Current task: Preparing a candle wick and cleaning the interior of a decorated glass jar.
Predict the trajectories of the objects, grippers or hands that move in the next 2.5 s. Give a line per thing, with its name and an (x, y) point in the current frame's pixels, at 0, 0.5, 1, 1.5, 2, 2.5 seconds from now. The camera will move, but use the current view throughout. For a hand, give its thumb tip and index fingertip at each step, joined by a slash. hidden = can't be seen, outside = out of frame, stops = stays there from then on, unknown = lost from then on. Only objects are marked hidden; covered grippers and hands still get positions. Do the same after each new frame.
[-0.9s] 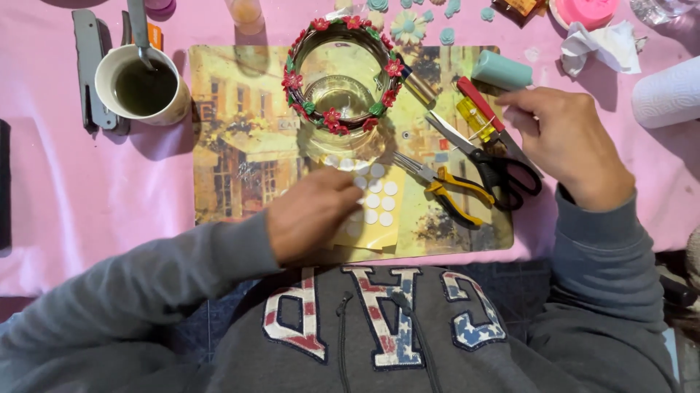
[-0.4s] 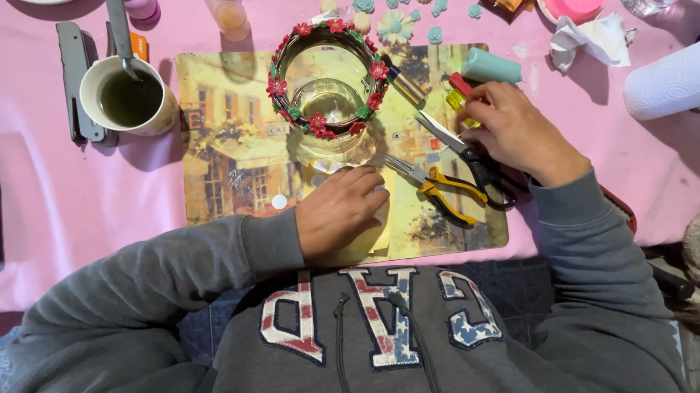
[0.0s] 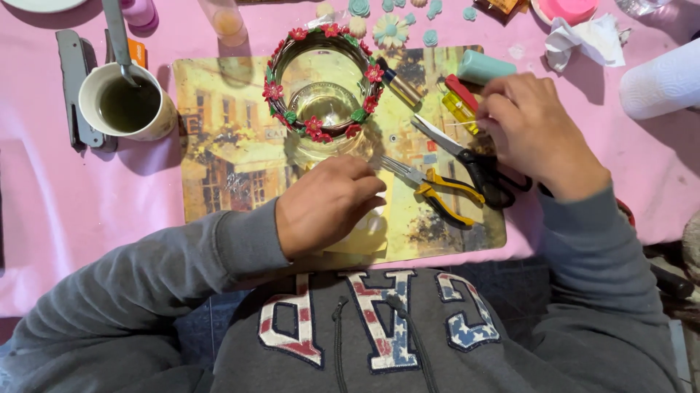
short white candle wick: (443, 162) (427, 187) (467, 153) (468, 148) (463, 153) (446, 152)
left hand: (378, 202)/(376, 192) (411, 190)/(418, 184) (410, 131)/(403, 136) (404, 136)/(397, 146) (407, 131)/(403, 133) (402, 162)/(409, 145)
right hand: (485, 121)/(485, 114) (439, 183)/(441, 179) (478, 155)/(474, 174) (477, 155)/(474, 177) (473, 156)/(468, 178) (457, 157)/(468, 150)

